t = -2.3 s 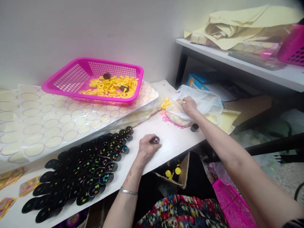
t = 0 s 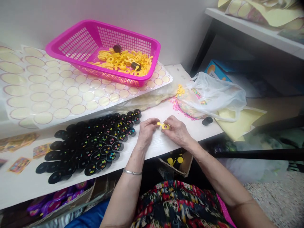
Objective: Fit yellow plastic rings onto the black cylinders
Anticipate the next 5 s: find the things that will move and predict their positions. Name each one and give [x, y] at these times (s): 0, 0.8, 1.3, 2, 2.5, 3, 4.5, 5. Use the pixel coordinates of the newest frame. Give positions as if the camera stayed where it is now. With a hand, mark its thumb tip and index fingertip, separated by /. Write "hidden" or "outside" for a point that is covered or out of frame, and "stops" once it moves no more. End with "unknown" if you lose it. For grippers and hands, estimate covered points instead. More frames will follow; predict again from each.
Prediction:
black cylinder with colored beads: [161, 129] [163, 130] [166, 130] [164, 130] [164, 130] [167, 142] hidden hidden
yellow plastic ring with tab: [164, 127] [165, 129] [166, 128] [165, 129] [165, 127] [167, 140] [174, 158] hidden
left hand: [158, 126]/[160, 121] [166, 123]/[163, 124] [166, 121]/[163, 124] [164, 121]/[164, 128] [167, 123]/[166, 126] [174, 148]/[173, 138] unknown
right hand: [164, 129]/[163, 128] [165, 125]/[164, 125] [167, 121]/[165, 125] [167, 120]/[165, 127] [166, 119]/[165, 124] [175, 127]/[168, 138] [178, 161]/[176, 159] [180, 153]/[175, 152]

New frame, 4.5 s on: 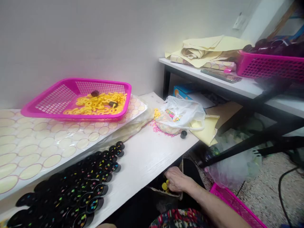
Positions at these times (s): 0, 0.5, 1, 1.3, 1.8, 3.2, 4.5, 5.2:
small bunch of yellow rings: [157, 114] [157, 114] [153, 112] [154, 114] [156, 122] [158, 133] [156, 133] [157, 130]
black cylinder with colored beads: hidden hidden hidden hidden hidden hidden [145, 158] [151, 156]
right hand: [171, 185]/[169, 183] [168, 175]/[164, 175] [154, 121]/[152, 113] [153, 119]/[153, 115] [157, 122]/[157, 125] [169, 146]/[167, 145] [160, 131]/[158, 133] [157, 139]/[157, 144]

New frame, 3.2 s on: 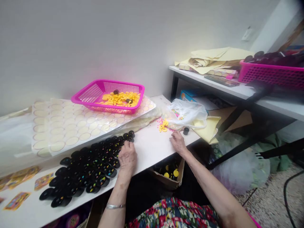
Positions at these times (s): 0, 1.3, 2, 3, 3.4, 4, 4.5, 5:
black cylinder with colored beads: hidden [150, 146] [155, 144] stops
yellow plastic ring with tab: hidden hidden [161, 132] [165, 138] [165, 138] [165, 138] [165, 138] hidden
left hand: [130, 149]/[131, 148] [156, 148]/[152, 143] [157, 148]/[156, 143] [156, 148]/[156, 143] [157, 147]/[157, 143] [158, 147]/[157, 143] [158, 148]/[157, 144] [160, 146]/[159, 144]
right hand: [172, 138]/[170, 138] [165, 126]/[164, 127] [162, 131]/[162, 135] [158, 126]/[158, 127] [164, 129]/[162, 130] [175, 139]/[175, 142] [174, 140]/[175, 142] [161, 140]/[160, 143]

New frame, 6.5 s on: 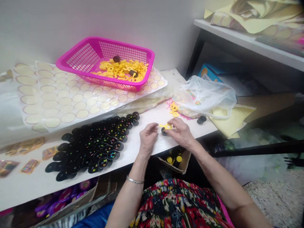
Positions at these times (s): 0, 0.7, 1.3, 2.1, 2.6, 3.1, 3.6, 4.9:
black cylinder with colored beads: [164, 132] [165, 133] [165, 135] [165, 135] [170, 143] [185, 158] [188, 164] [184, 166]
yellow plastic ring with tab: [167, 127] [166, 130] [166, 131] [166, 132] [171, 141] [187, 157] [190, 164] [189, 168]
left hand: [158, 133]/[158, 125] [165, 128]/[164, 130] [165, 126]/[163, 129] [165, 126]/[162, 132] [175, 145]/[171, 138] [190, 165]/[186, 151] [196, 174]/[193, 158] [193, 177]/[193, 166]
right hand: [167, 130]/[167, 126] [163, 132]/[164, 131] [166, 126]/[165, 130] [165, 127]/[165, 129] [172, 138]/[174, 139] [190, 154]/[187, 152] [195, 149]/[188, 156] [189, 173]/[181, 156]

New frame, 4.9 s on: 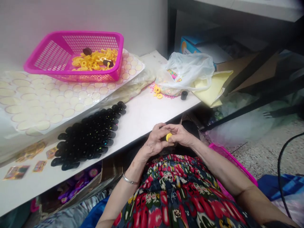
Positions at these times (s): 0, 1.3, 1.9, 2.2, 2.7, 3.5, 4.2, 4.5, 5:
black cylinder with colored beads: [166, 137] [167, 138] [164, 137] [161, 133] [163, 133] [158, 130] [147, 119] stops
yellow plastic ring with tab: [169, 137] [169, 139] [167, 138] [164, 131] [166, 131] [162, 129] [150, 117] [149, 114] [147, 114]
left hand: [174, 144]/[175, 136] [175, 149]/[176, 134] [172, 147]/[172, 130] [170, 137]/[169, 130] [171, 139]/[169, 130] [166, 136]/[166, 126] [154, 120]/[153, 117] [154, 120]/[152, 118] [153, 121]/[151, 119]
right hand: [169, 141]/[163, 130] [168, 145]/[162, 129] [164, 135]/[164, 131] [165, 132]/[164, 126] [167, 136]/[161, 131] [162, 133]/[156, 128] [148, 120]/[146, 116] [148, 118]/[148, 113] [147, 118]/[145, 113]

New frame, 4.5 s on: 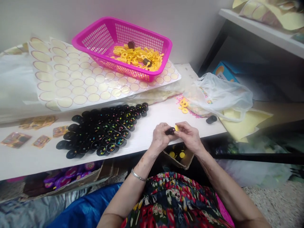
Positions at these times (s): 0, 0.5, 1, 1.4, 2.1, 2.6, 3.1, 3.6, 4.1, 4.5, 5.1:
yellow plastic ring with tab: [177, 128] [176, 127] [174, 135] [174, 132] [171, 130] [172, 130] [173, 131] [172, 132] [171, 126] [173, 131] [173, 132]
left hand: [178, 134]/[174, 132] [175, 135]/[173, 132] [170, 134]/[173, 132] [173, 135]/[173, 131] [168, 134]/[172, 129] [173, 128]/[172, 127] [174, 127]/[172, 127] [172, 127]/[171, 128] [174, 129]/[173, 128] stops
right hand: [175, 132]/[175, 126] [174, 132]/[174, 125] [174, 139]/[169, 131] [173, 136]/[172, 128] [170, 133]/[168, 129] [174, 129]/[170, 126] [175, 127]/[172, 129] [174, 125]/[172, 129] [174, 125]/[172, 129] [174, 126]/[172, 130] [172, 128]/[174, 130]

